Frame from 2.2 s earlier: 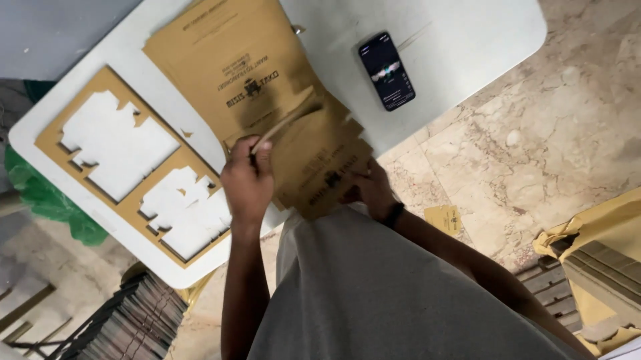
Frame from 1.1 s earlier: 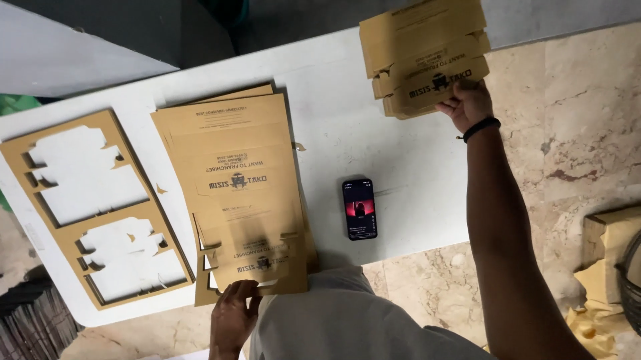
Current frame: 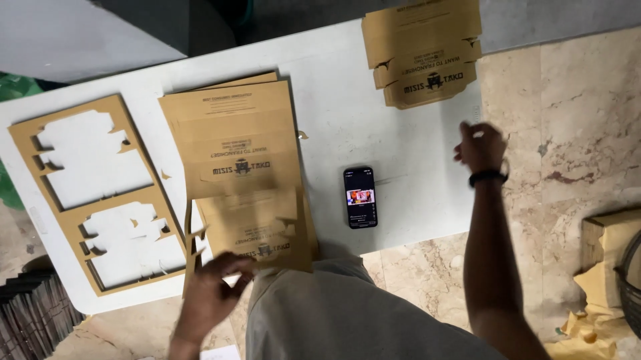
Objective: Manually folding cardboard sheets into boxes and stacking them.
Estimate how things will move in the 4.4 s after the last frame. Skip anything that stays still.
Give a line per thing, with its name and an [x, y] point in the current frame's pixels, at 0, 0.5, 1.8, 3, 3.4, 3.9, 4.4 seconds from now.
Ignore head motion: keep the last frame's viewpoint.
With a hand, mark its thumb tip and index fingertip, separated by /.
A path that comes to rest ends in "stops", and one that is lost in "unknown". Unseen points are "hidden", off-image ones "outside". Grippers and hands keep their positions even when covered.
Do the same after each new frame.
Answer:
die-cut cardboard sheet frame: [240, 188] [306, 240] [230, 183] [237, 183] [233, 185] [223, 190] [224, 191]
right hand: [464, 124]/[462, 131] [261, 273]/[298, 212] [287, 222]/[303, 207] [225, 215]/[226, 226] [221, 211]/[223, 225] [209, 210]/[222, 233] [205, 214]/[212, 233]

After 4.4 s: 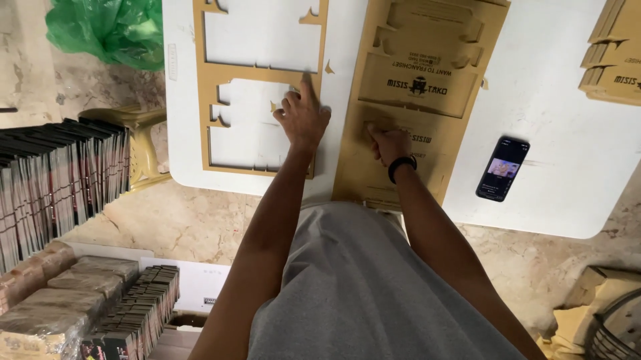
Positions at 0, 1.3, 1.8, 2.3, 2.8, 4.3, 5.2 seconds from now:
die-cut cardboard sheet frame: [413, 110] [413, 110] [411, 109] [416, 109] [418, 114] [428, 112] [425, 110]
left hand: [322, 114]/[304, 85] [305, 111]/[290, 82] [348, 138]/[342, 126] [350, 148]/[349, 145] [349, 156]/[343, 146] [364, 179]/[347, 169] [372, 134]/[352, 127]
right hand: [371, 127]/[372, 149] [369, 128]/[371, 149] [372, 141]/[372, 158] [357, 144]/[370, 160] [363, 144]/[369, 162] [370, 170]/[382, 181] [378, 146]/[381, 164]

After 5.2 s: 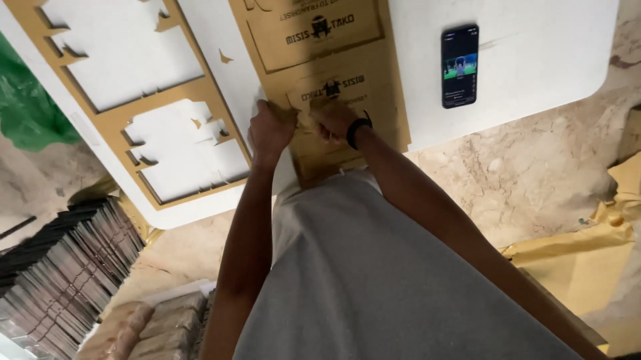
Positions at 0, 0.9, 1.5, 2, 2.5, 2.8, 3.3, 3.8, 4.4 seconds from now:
die-cut cardboard sheet frame: [325, 60] [327, 63] [323, 69] [328, 77] [331, 79] [332, 74] [334, 64] [351, 64] [329, 60]
left hand: [293, 110]/[272, 112] [288, 122]/[270, 116] [306, 175]/[292, 180] [316, 177]/[318, 176] [313, 188]/[331, 187] [295, 195]/[315, 183] [386, 138]/[374, 94] [389, 141]/[381, 83] [372, 89]/[323, 63]
right hand: [306, 119]/[318, 135] [305, 112]/[309, 132] [345, 161]/[365, 169] [342, 168]/[359, 170] [343, 168]/[359, 167] [347, 151]/[349, 151] [399, 142]/[397, 154] [414, 143]/[414, 154] [388, 100]/[398, 82]

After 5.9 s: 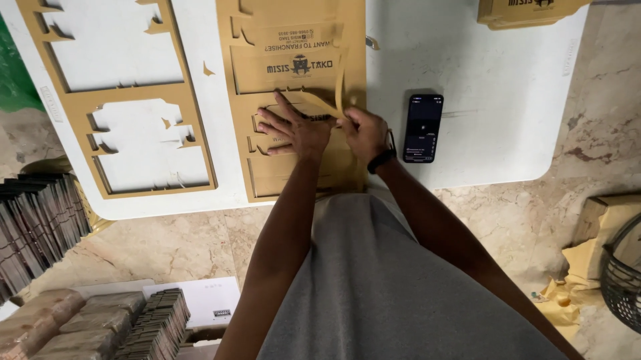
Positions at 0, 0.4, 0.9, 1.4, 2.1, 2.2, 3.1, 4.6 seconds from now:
left hand: [340, 116]/[272, 95] [358, 137]/[295, 100] [350, 130]/[290, 98] [351, 131]/[291, 100] [330, 126]/[287, 97] [328, 129]/[287, 102] [340, 143]/[295, 100] [290, 130]/[272, 110]
right hand: [341, 118]/[343, 119] [355, 136]/[360, 129] [357, 136]/[354, 134] [346, 140]/[364, 155] [344, 145]/[356, 160] [338, 148]/[352, 159] [352, 136]/[348, 148] [343, 105]/[337, 120]

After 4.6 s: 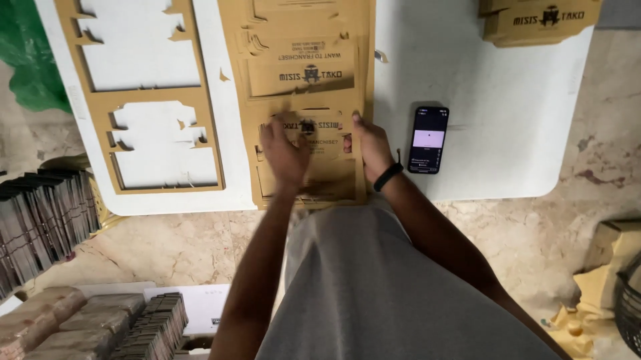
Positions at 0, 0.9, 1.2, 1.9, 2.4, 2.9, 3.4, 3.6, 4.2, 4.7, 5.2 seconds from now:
die-cut cardboard sheet frame: [309, 102] [306, 96] [309, 95] [205, 158] [80, 105] [92, 117] [139, 91] [161, 95] [166, 94] [155, 91] [155, 88]
left hand: [300, 135]/[284, 115] [264, 110]/[250, 77] [255, 93]/[247, 48] [126, 230]/[87, 183] outside outside [68, 106]/[43, 76] [112, 113]/[91, 85] [116, 111]/[102, 89] [104, 108]/[89, 85] [113, 108]/[77, 73]
right hand: [352, 112]/[346, 127] [367, 114]/[363, 129] [383, 111]/[375, 116] [268, 176]/[281, 133] [121, 130]/[119, 74] [141, 138]/[140, 97] [170, 108]/[182, 83] [182, 109]/[187, 78] [192, 104]/[196, 81] [179, 106]/[184, 70] [247, 167]/[251, 146]

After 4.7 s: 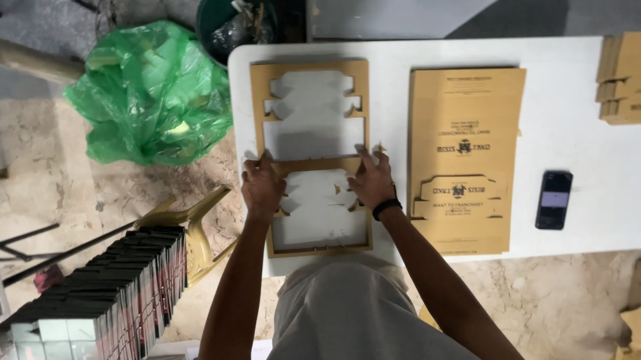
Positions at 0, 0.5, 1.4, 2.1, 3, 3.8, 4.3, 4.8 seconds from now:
bunch of die-cut cardboard box blanks: [460, 212] [462, 214] [439, 212] [454, 218] [471, 220] [475, 237] [493, 215] [574, 236]
left hand: [280, 183]/[269, 164] [290, 184]/[268, 155] [423, 249]/[405, 236] [430, 240]/[409, 237] [468, 253]/[452, 237] [459, 242]/[456, 240] [493, 256]/[482, 250] [620, 247]/[624, 250]
right hand: [349, 180]/[358, 150] [412, 235]/[419, 216] [478, 244]/[493, 227] [507, 241]/[498, 227] [530, 233]/[522, 223] [539, 232]/[535, 219] [539, 223]/[539, 217] [621, 246]/[617, 221]

